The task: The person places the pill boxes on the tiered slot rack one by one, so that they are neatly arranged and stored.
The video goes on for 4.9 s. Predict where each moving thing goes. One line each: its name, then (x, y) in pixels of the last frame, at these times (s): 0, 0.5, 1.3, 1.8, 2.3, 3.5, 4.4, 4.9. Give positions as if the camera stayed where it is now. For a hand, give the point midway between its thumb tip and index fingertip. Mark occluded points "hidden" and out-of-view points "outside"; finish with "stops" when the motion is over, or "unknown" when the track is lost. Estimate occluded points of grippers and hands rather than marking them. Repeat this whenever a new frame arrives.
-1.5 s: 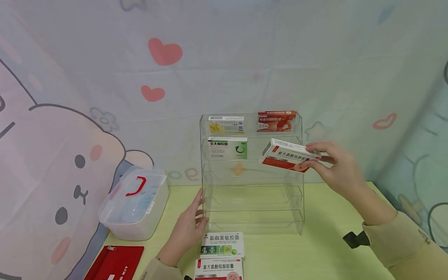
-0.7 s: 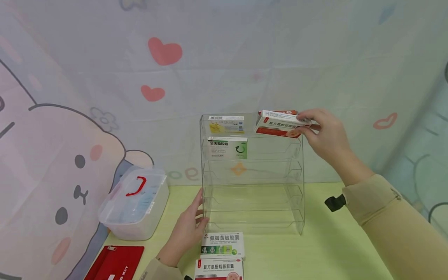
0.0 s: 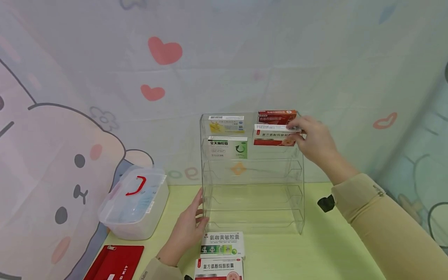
white and red pill box: (277, 135) (274, 141) (271, 145) stops
right hand: (282, 134) (280, 137) (277, 140) (276, 139) (266, 152) (237, 223) (232, 236) (232, 238)

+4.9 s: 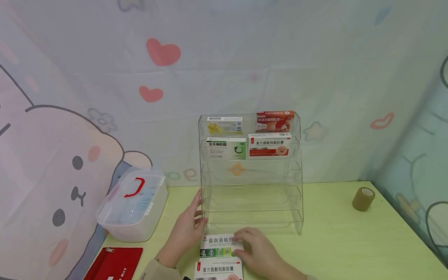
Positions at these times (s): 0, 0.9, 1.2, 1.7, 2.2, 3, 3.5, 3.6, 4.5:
white and green pill box: (221, 247) (221, 251) (223, 250) (231, 241) (238, 201) (239, 163) (233, 165) (232, 167) (229, 172)
right hand: (231, 239) (231, 240) (233, 237) (241, 230) (250, 198) (251, 164) (243, 165) (242, 166) (238, 170)

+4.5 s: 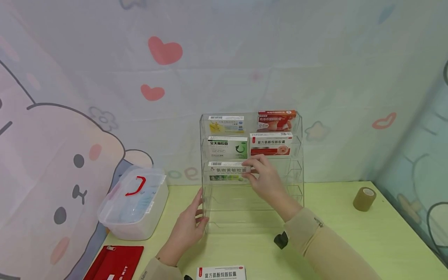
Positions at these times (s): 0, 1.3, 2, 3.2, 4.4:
right hand: (239, 169) (240, 181) (236, 218) (236, 255) (235, 265)

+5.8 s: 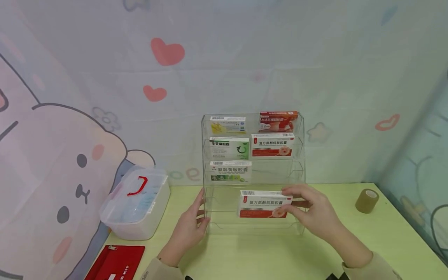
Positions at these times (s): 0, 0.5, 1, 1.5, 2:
white and red pill box: (265, 205) (285, 167) (283, 155) (277, 163) (274, 169)
right hand: (277, 199) (297, 166) (294, 154) (286, 159) (283, 164)

